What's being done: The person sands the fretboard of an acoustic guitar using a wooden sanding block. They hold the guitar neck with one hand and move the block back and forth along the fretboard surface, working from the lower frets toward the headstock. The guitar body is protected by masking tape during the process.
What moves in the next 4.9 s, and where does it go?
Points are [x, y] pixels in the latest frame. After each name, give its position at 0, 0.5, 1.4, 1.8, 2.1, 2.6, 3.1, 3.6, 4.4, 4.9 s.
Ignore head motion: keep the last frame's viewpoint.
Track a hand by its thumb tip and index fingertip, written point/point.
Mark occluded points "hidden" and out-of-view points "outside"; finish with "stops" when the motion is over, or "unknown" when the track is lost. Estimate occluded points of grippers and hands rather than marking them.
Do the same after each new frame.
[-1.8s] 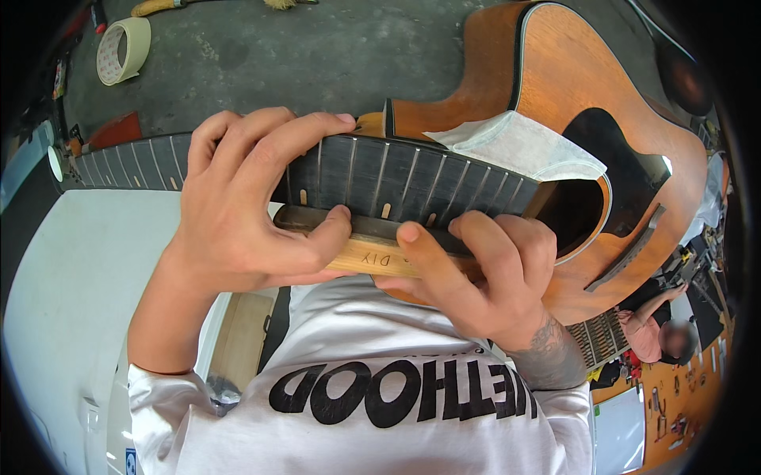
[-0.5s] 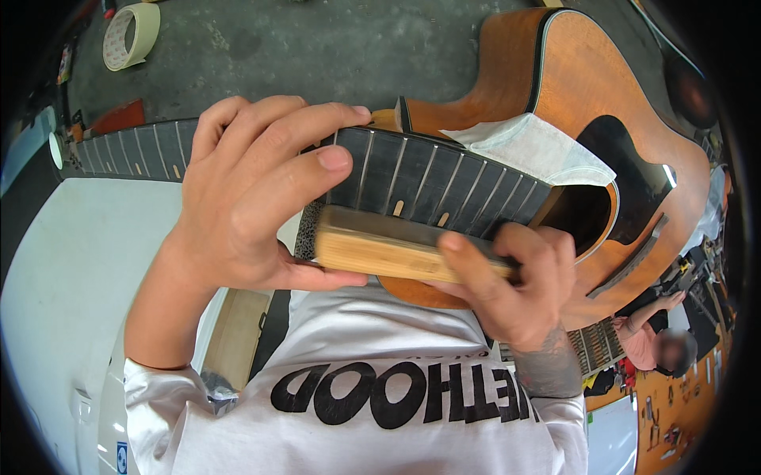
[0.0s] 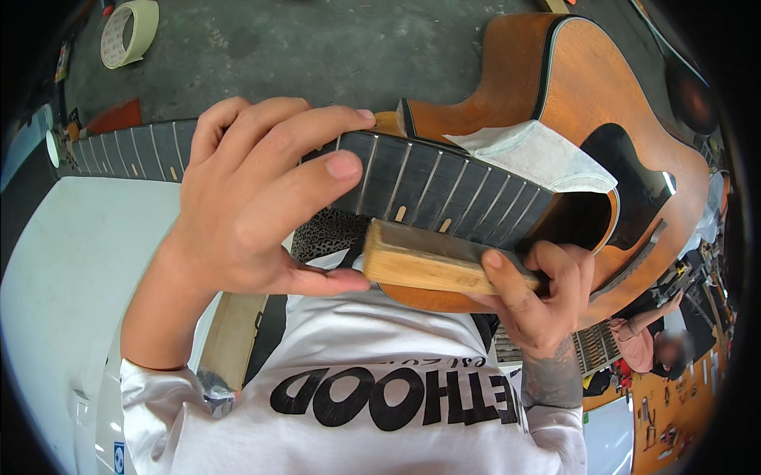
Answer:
wooden sanding block: [458, 264] [388, 253] [452, 268] [449, 272] [410, 260] [435, 265] [471, 273] [458, 269] [464, 268] [412, 258]
left hand: [353, 272]/[393, 137] [356, 275]/[397, 129] [353, 286]/[384, 126] [353, 290]/[391, 124] [349, 293]/[386, 122] [348, 290]/[380, 127] [353, 287]/[383, 127] [347, 283]/[388, 130] [344, 277]/[384, 132] [346, 276]/[393, 132]
right hand: [483, 278]/[480, 248] [436, 278]/[422, 237] [479, 281]/[471, 250] [461, 293]/[465, 249] [450, 274]/[437, 237] [456, 291]/[466, 250] [480, 299]/[498, 257] [485, 286]/[483, 250] [486, 285]/[482, 246] [452, 274]/[439, 235]

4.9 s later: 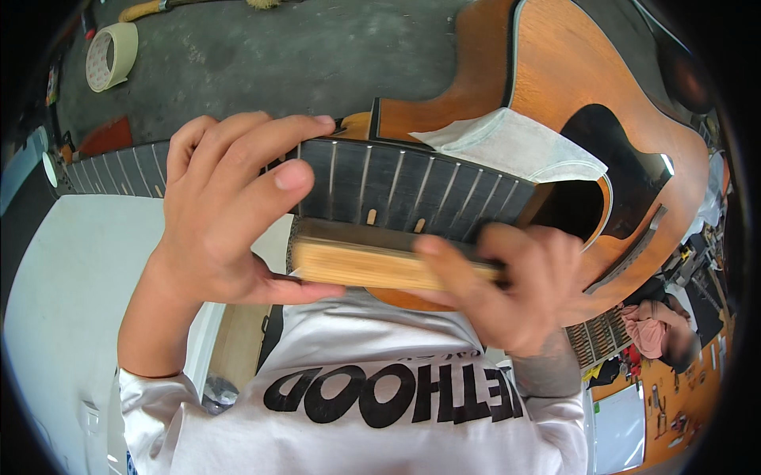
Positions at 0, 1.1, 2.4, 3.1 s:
wooden sanding block: [396, 259] [448, 270] [367, 251] [663, 270]
left hand: [333, 280]/[343, 138] [330, 282]/[336, 138] [337, 276]/[352, 134] [354, 224]/[326, 56]
right hand: [440, 272]/[420, 234] [473, 279]/[463, 244] [428, 272]/[411, 232] [631, 294]/[647, 249]

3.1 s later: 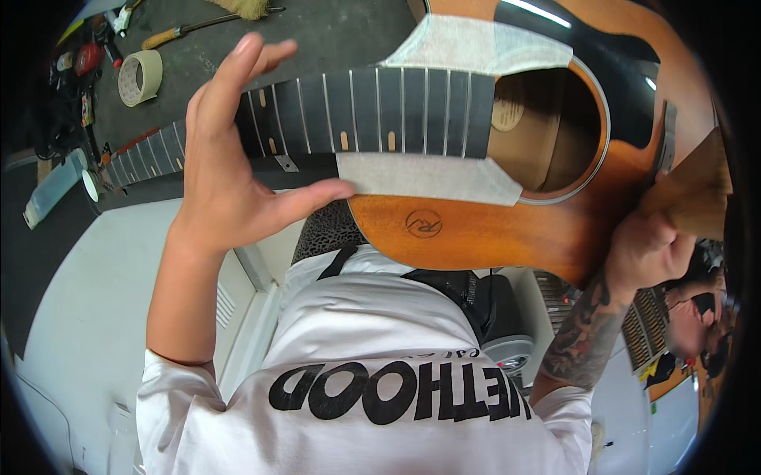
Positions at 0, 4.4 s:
wooden sanding block: [693, 190] [582, 173]
left hand: [341, 186]/[253, 31] [212, 143]/[122, 54]
right hand: [665, 223]/[673, 177] [578, 217]/[630, 160]

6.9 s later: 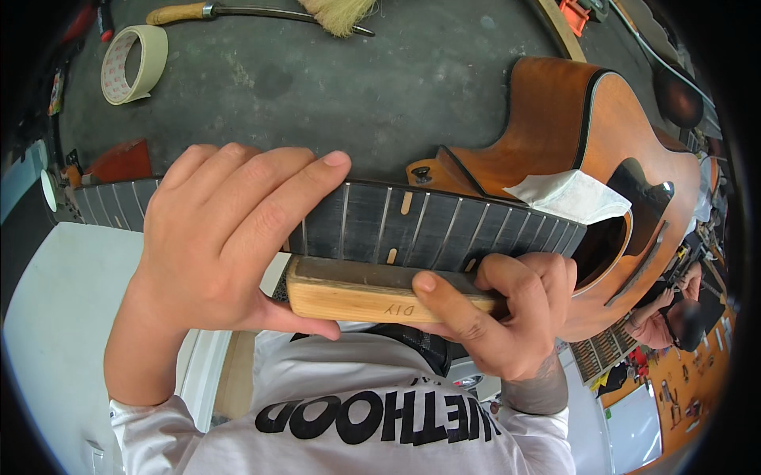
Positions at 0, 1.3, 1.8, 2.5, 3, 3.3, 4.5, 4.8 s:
wooden sanding block: [395, 293] [417, 292] [465, 296] [451, 294] [407, 290] [457, 297] [536, 346] [547, 357]
left hand: [334, 334]/[332, 162] [327, 318]/[326, 154] [323, 312]/[317, 150] [328, 307]/[322, 153] [330, 316]/[329, 159] [334, 309]/[336, 155] [363, 277]/[395, 158] [444, 247]/[499, 182]
right hand: [439, 311]/[422, 277] [455, 309]/[446, 274] [491, 308]/[492, 275] [481, 306]/[483, 274] [451, 310]/[434, 272] [470, 314]/[468, 278] [519, 369]/[571, 341] [522, 380]/[571, 355]

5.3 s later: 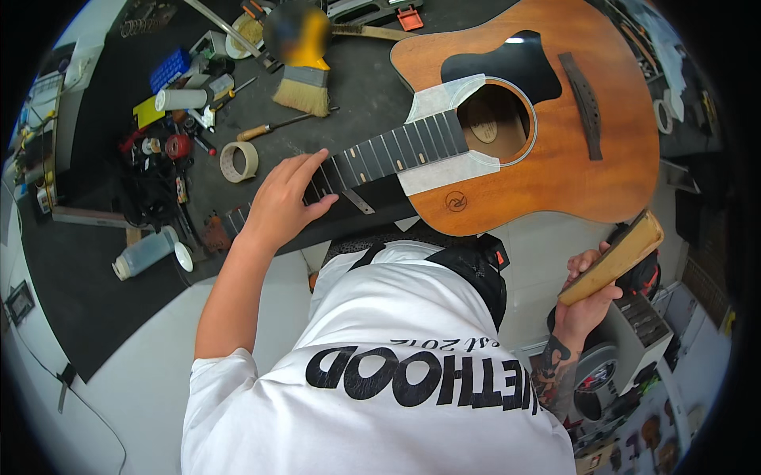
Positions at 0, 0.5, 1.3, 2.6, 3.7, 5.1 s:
wooden sanding block: [614, 258] [469, 305] [374, 208] [336, 231] [346, 235] [339, 239]
left hand: [327, 197]/[325, 150] [275, 220]/[270, 180] [335, 177]/[363, 154] [371, 168]/[416, 150] [382, 172]/[431, 163] [388, 175]/[422, 170]
right hand: [622, 294]/[596, 241] [471, 313]/[467, 283] [370, 204]/[418, 207] [334, 220]/[382, 219] [354, 224]/[381, 211] [345, 227]/[374, 214]

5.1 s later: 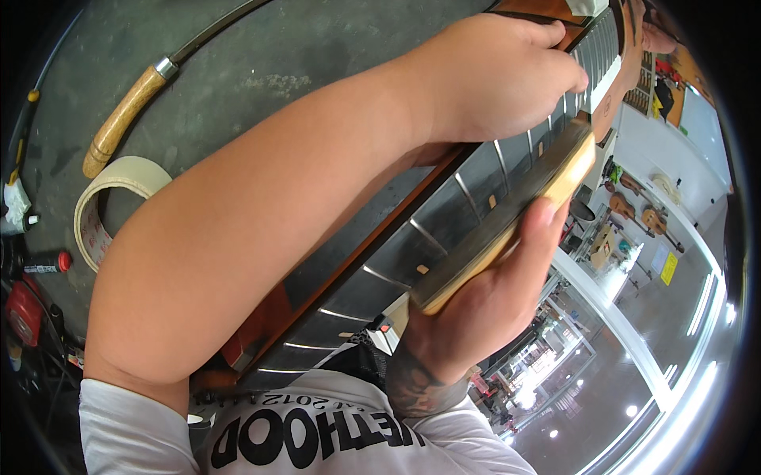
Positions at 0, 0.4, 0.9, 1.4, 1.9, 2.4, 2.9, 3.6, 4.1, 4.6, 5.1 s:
wooden sanding block: [514, 216] [554, 171] [515, 213] [514, 207] [546, 173] [479, 244] [515, 210] [498, 256] [523, 197] [483, 245] [545, 172]
left hand: [569, 84]/[574, 68] [621, 98]/[600, 51] [555, 93]/[576, 93] [550, 74]/[570, 72] [575, 70]/[588, 70] [587, 64]/[598, 75] [583, 65]/[591, 68] [624, 101]/[604, 78] [586, 60]/[592, 68] [566, 77]/[578, 72] [582, 60]/[588, 57]
right hand: [573, 196]/[554, 150] [581, 169]/[564, 142] [571, 211]/[544, 164] [569, 194]/[549, 149] [573, 172]/[561, 145] [550, 237]/[538, 171] [552, 250]/[535, 180] [556, 250]/[550, 189] [559, 197]/[546, 162] [542, 237]/[545, 174] [572, 177]/[569, 144]

